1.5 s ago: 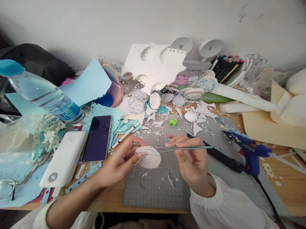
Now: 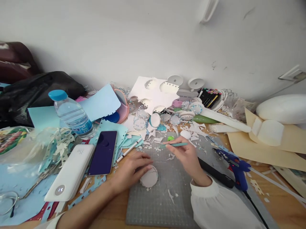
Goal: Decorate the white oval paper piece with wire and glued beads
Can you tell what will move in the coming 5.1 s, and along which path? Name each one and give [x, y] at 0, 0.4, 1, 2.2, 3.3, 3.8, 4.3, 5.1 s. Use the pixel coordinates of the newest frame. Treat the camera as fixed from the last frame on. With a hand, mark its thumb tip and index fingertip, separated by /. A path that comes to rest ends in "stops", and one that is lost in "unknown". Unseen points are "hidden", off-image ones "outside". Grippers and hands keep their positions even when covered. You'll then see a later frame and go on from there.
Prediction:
teal tweezers: [176, 144] [171, 144] [170, 161] [163, 151] [167, 147] [165, 154] [173, 145] [153, 158]
left hand: [150, 167]/[156, 163] [143, 160]/[151, 159] [149, 166]/[153, 168] [125, 144]/[118, 158] [129, 146]/[127, 157] [145, 154]/[146, 153] [137, 146]/[137, 155] [129, 144]/[133, 153]
right hand: [168, 145]/[170, 146] [162, 145]/[165, 147] [171, 159]/[172, 159] [157, 150]/[158, 152] [162, 146]/[164, 148] [160, 156]/[163, 156] [168, 145]/[171, 146] [147, 159]/[148, 159]

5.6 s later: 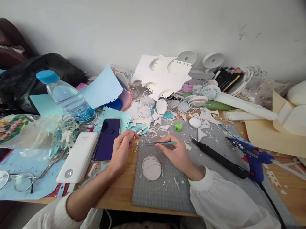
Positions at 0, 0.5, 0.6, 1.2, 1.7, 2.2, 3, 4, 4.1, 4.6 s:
teal tweezers: [162, 144] [170, 142] [168, 143] [164, 143] [169, 139] [173, 144] [174, 145] [165, 164] [150, 156] [137, 165]
left hand: [133, 133]/[138, 140] [132, 136]/[136, 138] [132, 136]/[136, 138] [133, 136]/[136, 139] [135, 136]/[139, 139] [149, 145]/[149, 145] [149, 147]/[150, 148] [151, 148]/[149, 160] [151, 151]/[138, 165] [144, 150]/[137, 162]
right hand: [157, 143]/[159, 144] [164, 141]/[165, 142] [162, 143]/[163, 143] [158, 143]/[159, 143] [162, 137]/[164, 139] [168, 144]/[172, 145] [170, 145]/[173, 146] [162, 158]/[158, 164] [152, 168]/[148, 173] [242, 180]/[246, 183]

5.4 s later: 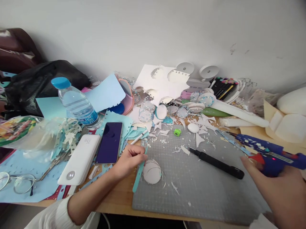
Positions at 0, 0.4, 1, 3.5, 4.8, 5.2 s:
white oval paper piece with wire: [153, 172] [153, 172] [153, 172] [153, 172] [157, 164] [159, 161]
teal tweezers: [140, 170] [143, 173] [145, 175] [145, 167] [196, 146] [200, 158]
blue hot glue gun: [273, 156] [192, 143] [185, 148] [240, 156] stops
left hand: [147, 156]/[134, 162] [149, 160]/[135, 164] [152, 164]/[139, 168] [149, 152]/[141, 164] [152, 174]/[164, 155] [155, 175]/[160, 156]
right hand: [242, 159]/[260, 165] [184, 150]/[190, 155] [181, 155]/[186, 161] [215, 191]/[207, 182] [190, 144]/[191, 147] [190, 156]/[191, 157]

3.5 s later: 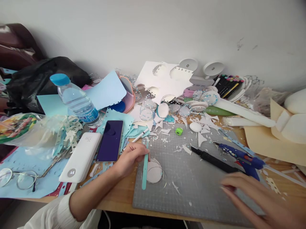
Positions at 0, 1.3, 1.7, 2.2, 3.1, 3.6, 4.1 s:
white oval paper piece with wire: [154, 171] [157, 163] [159, 161] stops
teal tweezers: [145, 167] [198, 145] [202, 158] [200, 163] [202, 153] [191, 152] [185, 150]
left hand: [149, 151]/[141, 163] [153, 173]/[165, 154] [155, 174]/[161, 156] [157, 175]/[160, 160] [157, 173]/[156, 163] [155, 170]/[156, 164] [156, 174]/[158, 162]
right hand: [217, 192]/[209, 183] [192, 144]/[193, 146] [192, 156]/[193, 157] [187, 163]/[188, 160] [193, 153]/[193, 152] [181, 153]/[182, 152] [180, 149]/[180, 150]

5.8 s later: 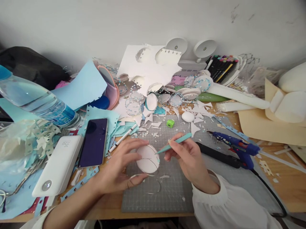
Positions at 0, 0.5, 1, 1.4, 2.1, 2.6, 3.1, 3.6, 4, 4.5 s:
white oval paper piece with wire: [148, 159] [146, 165] [149, 178] stops
teal tweezers: [175, 142] [188, 132] [166, 139] [151, 139] [150, 136] [167, 134] [165, 150] stops
left hand: [145, 172]/[145, 160] [141, 178]/[151, 155] [149, 215]/[158, 169] [152, 207]/[157, 174] [145, 180]/[146, 179] [138, 162]/[144, 160] [142, 155]/[143, 154] [141, 156]/[142, 156] [141, 155]/[142, 156] [141, 156]/[141, 159]
right hand: [170, 141]/[171, 145] [175, 132]/[181, 133] [158, 138]/[160, 141] [143, 138]/[145, 141] [145, 136]/[149, 139] [157, 134]/[163, 137] [162, 150]/[169, 152] [163, 150]/[170, 152] [161, 151]/[168, 153] [161, 150]/[168, 152]

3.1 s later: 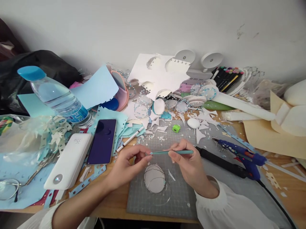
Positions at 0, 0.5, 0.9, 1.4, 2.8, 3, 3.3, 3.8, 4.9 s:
teal tweezers: [173, 153] [174, 153] [173, 154] [172, 154] [147, 165] [148, 175] [133, 169] [133, 171] [139, 170]
blue hot glue gun: [244, 155] [244, 155] [244, 155] [244, 155] [244, 155] [244, 155] [244, 155] [242, 155] [191, 152]
left hand: [151, 156]/[151, 156] [149, 157]/[150, 158] [149, 156]/[150, 157] [149, 158]/[149, 160] [146, 157]/[150, 170] [148, 159]/[144, 173] [141, 150]/[137, 165] [144, 153]/[137, 166] [149, 155]/[141, 170]
right hand: [169, 153]/[176, 155] [171, 153]/[178, 155] [169, 153]/[175, 156] [169, 153]/[175, 155] [147, 182]/[148, 191] [147, 180]/[146, 186] [201, 184]/[191, 180] [238, 160]/[239, 160] [185, 156]/[194, 171]

